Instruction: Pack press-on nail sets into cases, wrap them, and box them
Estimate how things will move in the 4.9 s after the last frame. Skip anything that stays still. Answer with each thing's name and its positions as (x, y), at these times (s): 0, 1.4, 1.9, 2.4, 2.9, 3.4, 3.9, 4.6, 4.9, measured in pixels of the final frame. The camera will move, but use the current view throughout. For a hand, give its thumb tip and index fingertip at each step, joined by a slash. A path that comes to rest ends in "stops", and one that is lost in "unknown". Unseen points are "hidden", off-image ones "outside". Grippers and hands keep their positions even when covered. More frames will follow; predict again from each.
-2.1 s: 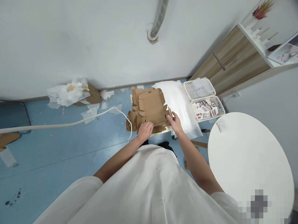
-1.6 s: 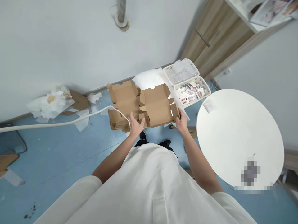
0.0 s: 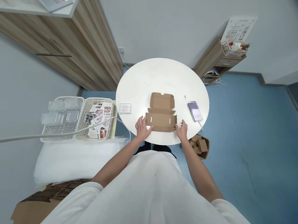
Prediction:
left hand: (152, 127)/(147, 117) (159, 125)/(159, 111) (151, 128)/(146, 114) (152, 126)/(149, 118) (147, 125)/(146, 120) (153, 130)/(149, 116) (153, 135)/(152, 116) stops
right hand: (177, 124)/(182, 119) (173, 107)/(173, 105) (166, 128)/(165, 113) (164, 131)/(163, 116) unknown

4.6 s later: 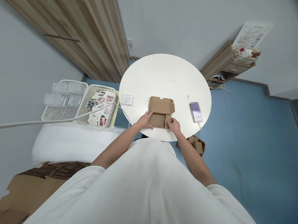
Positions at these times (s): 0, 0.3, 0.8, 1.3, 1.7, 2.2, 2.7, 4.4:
brown cardboard mailer box: (161, 114) (161, 114) (163, 112) (166, 109) (168, 107) stops
foam-wrapped nail case: (128, 100) (128, 100) (128, 100) (128, 100) (128, 100) (129, 100) (140, 101) (167, 113)
left hand: (153, 129)/(154, 111) (154, 130)/(154, 112) (156, 124)/(151, 115) (157, 122)/(158, 115) (142, 115)/(140, 110) (125, 102)/(122, 99) (135, 104)/(135, 101) (156, 95)/(160, 100)
right hand: (168, 122)/(169, 120) (170, 123)/(169, 123) (170, 123)/(172, 120) (174, 123)/(174, 118) (165, 116)/(167, 111) (133, 102)/(137, 98) (143, 106)/(145, 101) (187, 97)/(175, 102)

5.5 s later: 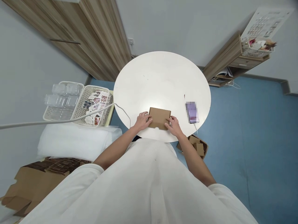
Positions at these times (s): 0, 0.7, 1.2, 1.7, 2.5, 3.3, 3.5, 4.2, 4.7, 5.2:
brown cardboard mailer box: (159, 118) (160, 113) (160, 110) (160, 111) (159, 112) (158, 114) (158, 118) (162, 125) (208, 156) (218, 162)
left hand: (152, 120)/(152, 117) (151, 113)/(151, 111) (151, 110)/(151, 105) (151, 111)/(151, 107) (150, 114)/(151, 109) (151, 113)/(151, 112) (149, 122)/(149, 116) (154, 123)/(154, 119) unknown
right hand: (165, 125)/(166, 119) (170, 111)/(169, 109) (170, 105)/(170, 111) (170, 107)/(169, 109) (170, 110)/(169, 107) (169, 113)/(169, 110) (167, 124)/(169, 116) (169, 132)/(173, 126) (213, 168)/(216, 165) (217, 171)/(220, 171)

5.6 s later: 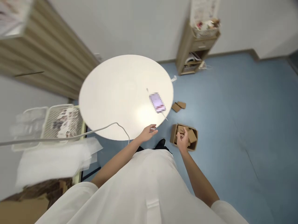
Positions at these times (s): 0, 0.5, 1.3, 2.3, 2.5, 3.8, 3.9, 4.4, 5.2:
press-on nail card: hidden hidden hidden (68, 129) (62, 131) (91, 125) (95, 124) (98, 120) (98, 122)
left hand: (157, 132)/(156, 126) (88, 141)/(88, 137) (58, 142)/(60, 139) (68, 133)/(65, 128) (59, 134)/(53, 129) (84, 127)/(87, 126) (89, 124)/(91, 124) (95, 122)/(97, 123) (96, 127)/(96, 120)
right hand: (178, 133)/(183, 128) (97, 131)/(100, 128) (68, 127)/(70, 126) (69, 128)/(70, 127) (63, 131)/(62, 127) (89, 123)/(93, 118) (93, 120)/(96, 117) (101, 115)/(104, 115) (100, 124)/(101, 117)

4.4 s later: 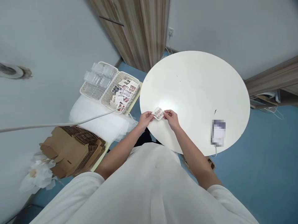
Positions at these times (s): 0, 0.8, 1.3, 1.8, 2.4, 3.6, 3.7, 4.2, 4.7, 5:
press-on nail card: (158, 114) (150, 111) (149, 109) (150, 102) stops
left hand: (155, 115)/(154, 115) (147, 114)/(149, 107) (145, 118)/(148, 113) (145, 111)/(148, 105) (145, 111)/(147, 105) (114, 130)/(114, 125) (109, 131)/(109, 125) (102, 120)/(104, 115) (99, 96)/(101, 91) (99, 95)/(100, 91)
right hand: (164, 113)/(164, 112) (151, 114)/(154, 107) (146, 119)/(150, 114) (146, 112)/(150, 107) (146, 113)/(151, 106) (130, 127)/(128, 126) (123, 126)/(122, 125) (110, 114)/(111, 111) (109, 91)/(108, 87) (104, 92)/(103, 89)

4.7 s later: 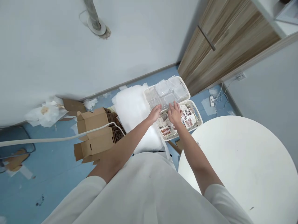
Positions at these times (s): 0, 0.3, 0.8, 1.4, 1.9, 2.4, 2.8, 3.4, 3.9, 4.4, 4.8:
clear plastic case: (168, 100) (163, 101) (160, 104) (161, 156) (187, 190) (219, 212) (221, 213) (223, 212) (227, 220) outside outside
left hand: (160, 111)/(162, 105) (158, 107)/(158, 102) (157, 108)/(157, 103) (159, 153)/(159, 148) (187, 188)/(188, 182) (220, 207)/(217, 192) (222, 211)/(218, 197) (223, 208)/(221, 195) (216, 221)/(226, 203) outside/(229, 209) outside/(229, 210)
right hand: (170, 110)/(169, 104) (164, 108)/(163, 102) (163, 108)/(166, 102) (166, 158)/(173, 147) (196, 195)/(198, 184) outside/(226, 221) outside/(222, 218) (216, 223)/(227, 218) outside outside outside

